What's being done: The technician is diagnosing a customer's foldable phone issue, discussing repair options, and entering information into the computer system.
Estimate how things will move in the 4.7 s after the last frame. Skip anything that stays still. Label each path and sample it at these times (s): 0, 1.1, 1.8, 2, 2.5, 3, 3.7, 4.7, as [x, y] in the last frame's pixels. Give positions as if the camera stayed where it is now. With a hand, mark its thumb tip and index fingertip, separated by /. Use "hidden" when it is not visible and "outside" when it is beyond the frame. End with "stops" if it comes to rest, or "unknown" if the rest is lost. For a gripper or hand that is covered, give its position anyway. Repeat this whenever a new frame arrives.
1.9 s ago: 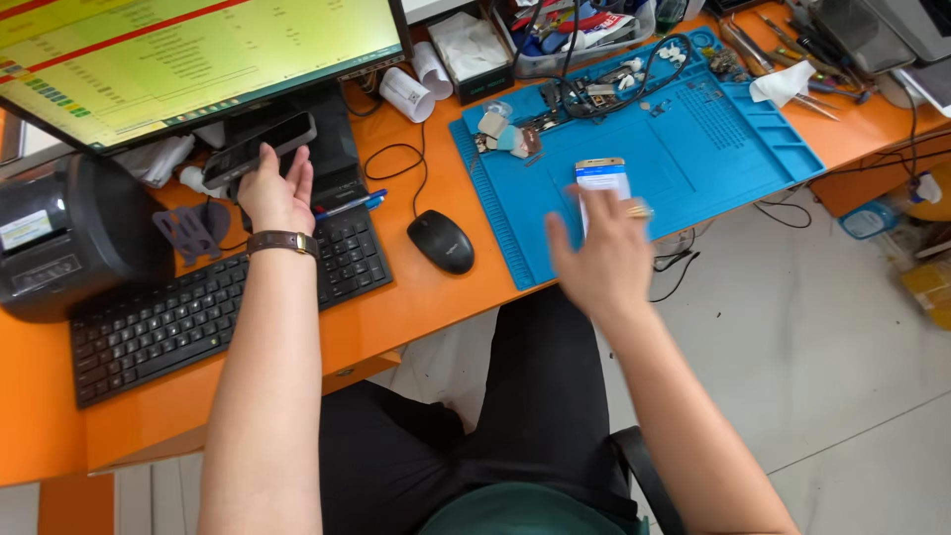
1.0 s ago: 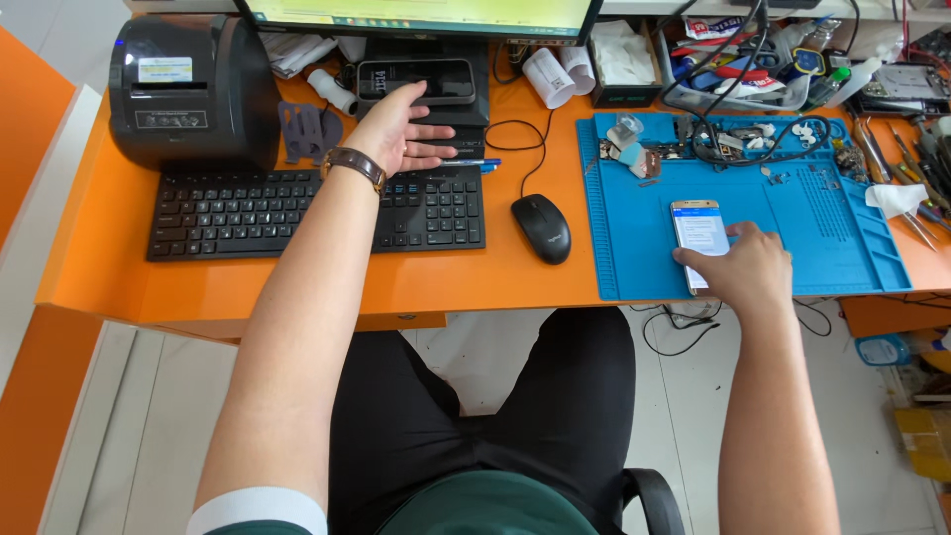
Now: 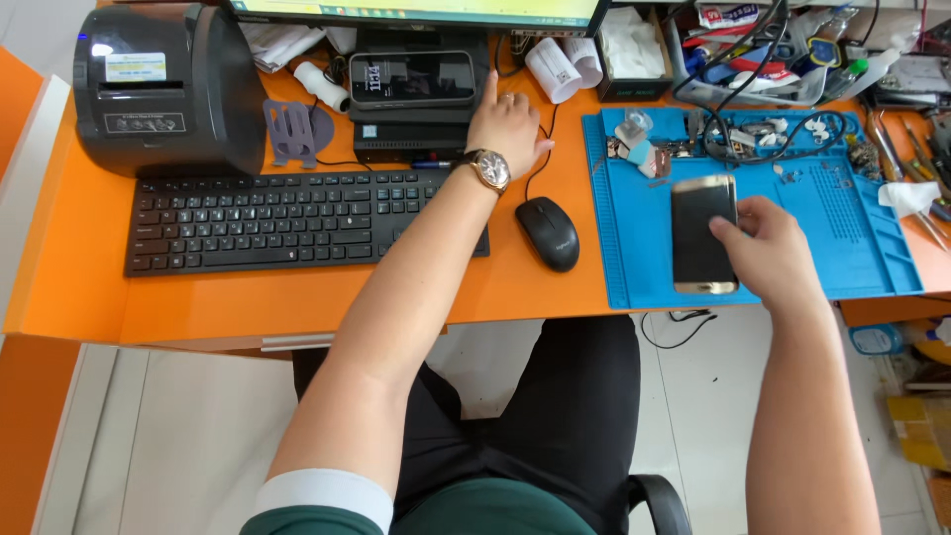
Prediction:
gold-framed bar smartphone: [704, 235] [632, 71] [638, 52] stops
left hand: [565, 146]/[529, 120] [399, 295]/[381, 261] [393, 290]/[373, 262] [393, 297]/[371, 266] [392, 300]/[375, 262] [389, 301]/[374, 261] [346, 290]/[338, 262] [439, 340]/[395, 257]
right hand: [718, 226]/[724, 225] [613, 69]/[660, 46] [618, 108]/[629, 69] [540, 237]/[571, 185] [526, 249]/[531, 217] [524, 256]/[523, 219] [518, 258]/[519, 231] [529, 240]/[545, 200]

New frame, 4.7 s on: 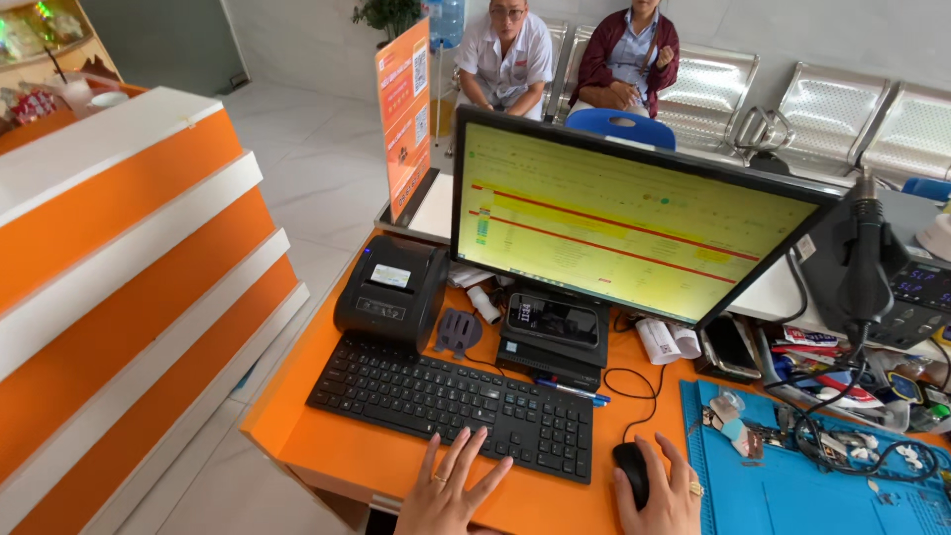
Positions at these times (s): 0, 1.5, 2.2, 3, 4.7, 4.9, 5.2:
foldable flip phone with gold trim: hidden hidden hidden hidden [702, 170] [677, 182] [640, 273]
left hand: outside/[512, 462] outside/[516, 444] [498, 325]/[518, 283] [494, 471]/[504, 489] [758, 211]/[725, 169] [716, 205]/[722, 205] [664, 316]/[671, 340]
right hand: [618, 478]/[638, 445] [613, 477]/[628, 438] [624, 491]/[639, 456] [793, 297]/[805, 246] unknown

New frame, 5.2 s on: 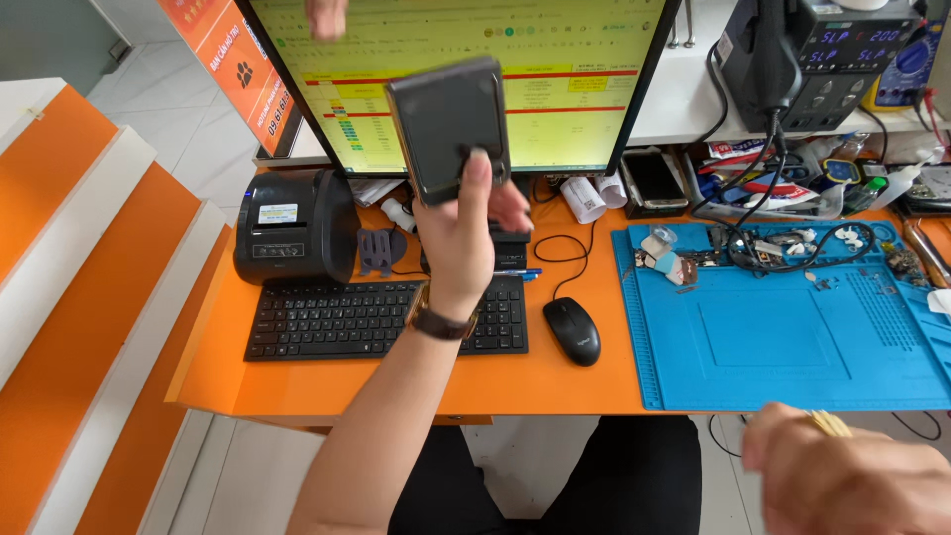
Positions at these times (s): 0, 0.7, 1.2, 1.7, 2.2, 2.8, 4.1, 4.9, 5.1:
foldable flip phone with gold trim: [450, 131] [499, 396] [487, 400] [462, 391] [445, 386] [450, 384] [452, 384] [495, 409] [502, 414]
left hand: [483, 171]/[516, 196] [480, 393]/[460, 429] [472, 445]/[478, 365] [413, 408]/[466, 347] [395, 373]/[472, 343] [401, 369]/[478, 339] [399, 374]/[481, 337] [506, 470]/[508, 382] [513, 474]/[515, 388]
right hand: [800, 514]/outside [493, 441]/[496, 358] [497, 451]/[496, 363] [465, 461]/[506, 352] [462, 446]/[466, 391] [487, 434]/[496, 390] [499, 450]/[503, 417] [494, 425]/[498, 362] [496, 424]/[494, 371]

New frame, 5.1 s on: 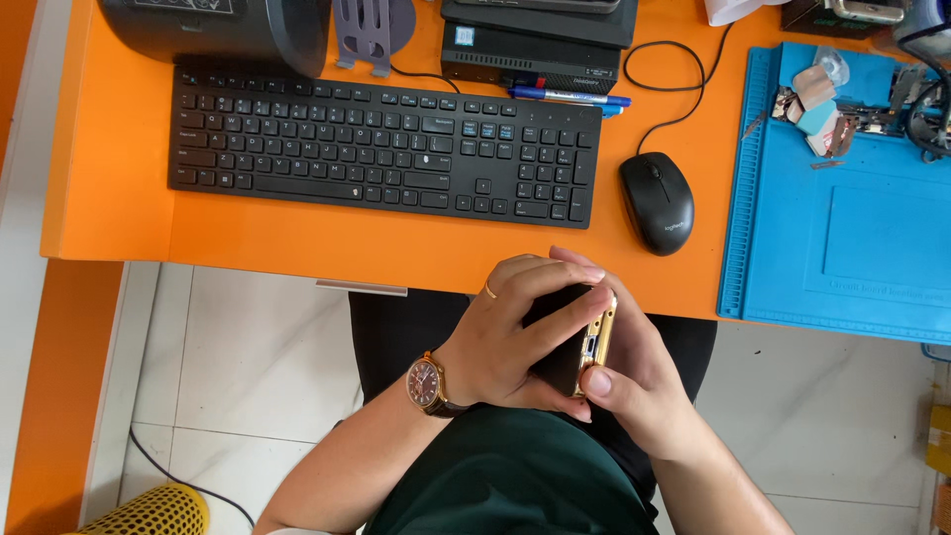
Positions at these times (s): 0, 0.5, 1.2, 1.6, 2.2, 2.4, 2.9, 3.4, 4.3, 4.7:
foldable flip phone with gold trim: [578, 342] [554, 325] [543, 314] [551, 322] [549, 327] [551, 327] [566, 316] [642, 330] [699, 406] [625, 380]
left hand: [585, 424]/[604, 308] [491, 380]/[540, 262] [456, 334]/[513, 247] [448, 354]/[510, 270] [443, 359]/[548, 243] [445, 355]/[553, 248] [439, 294]/[553, 224] [513, 276]/[579, 260] [593, 396]/[605, 423] [517, 337]/[583, 325]
right hand: [587, 378]/[559, 262] [600, 379]/[562, 275] [525, 382]/[589, 262] [532, 392]/[594, 284] [527, 383]/[599, 289] [529, 383]/[604, 291] [542, 381]/[623, 290] [609, 400]/[708, 309] [784, 425]/[628, 352] [689, 398]/[680, 469]

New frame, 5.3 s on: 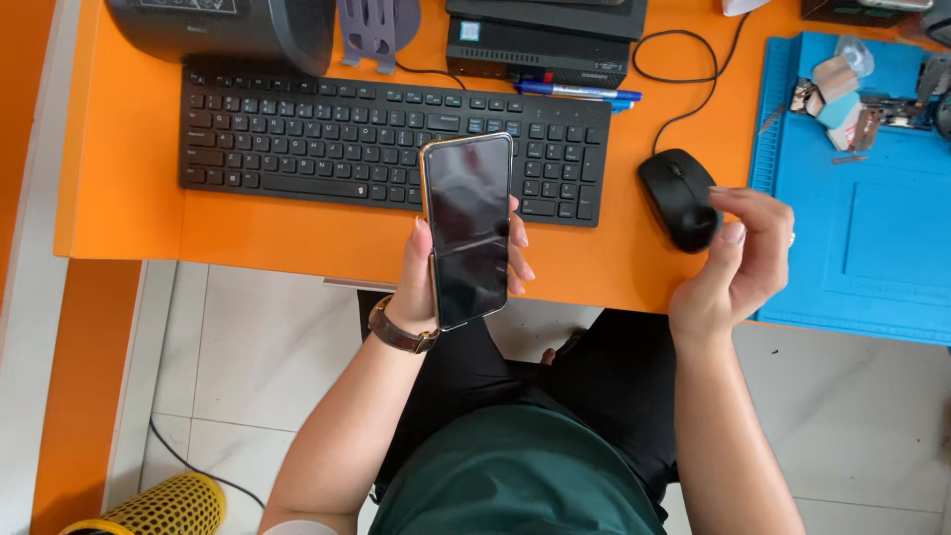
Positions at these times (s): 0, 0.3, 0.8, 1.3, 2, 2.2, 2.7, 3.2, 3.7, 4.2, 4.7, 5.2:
foldable flip phone with gold trim: [468, 232] [458, 232] [477, 240] [480, 241] [485, 241] [490, 242] [485, 239] [487, 239] [493, 244] [477, 238] [464, 304] [523, 432]
left hand: [417, 236]/[518, 214] [406, 227]/[508, 216] [427, 242]/[523, 226] [432, 245]/[524, 230] [443, 250]/[532, 227] [450, 249]/[533, 226] [443, 249]/[531, 230] [442, 246]/[531, 225] [453, 245]/[532, 233] [431, 237]/[526, 232] [421, 366]/[508, 260] [469, 390]/[512, 376]
right hand: [737, 228]/[708, 207] [686, 205]/[700, 186] [669, 205]/[688, 181] [667, 204]/[680, 185] [615, 247]/[619, 230] [495, 346]/[495, 281] [496, 344]/[490, 271] [503, 323]/[500, 257] [481, 349]/[479, 268] [501, 332]/[500, 258] [568, 352]/[538, 301] [635, 406]/[605, 355]

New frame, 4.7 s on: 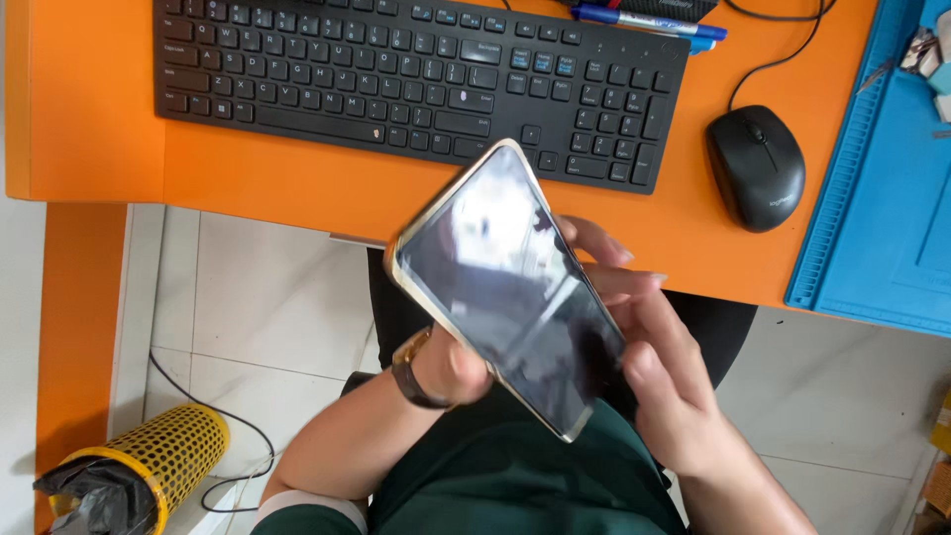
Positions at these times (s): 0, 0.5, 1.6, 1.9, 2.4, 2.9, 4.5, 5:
foldable flip phone with gold trim: [513, 290] [579, 447] [572, 436] [560, 400] [521, 292] [563, 329] [506, 420] [523, 450]
left hand: [469, 371]/[575, 242] [528, 405]/[579, 390] [550, 513]/[560, 411] [528, 500]/[554, 339] [530, 310]/[563, 253] [550, 340]/[577, 269] [336, 420]/[424, 253] [382, 525]/[428, 368]
right hand: [638, 358]/[590, 285] [709, 423]/[665, 354] [682, 398]/[658, 355] [667, 382]/[648, 328] [554, 377]/[556, 349] [589, 358]/[575, 308] unknown

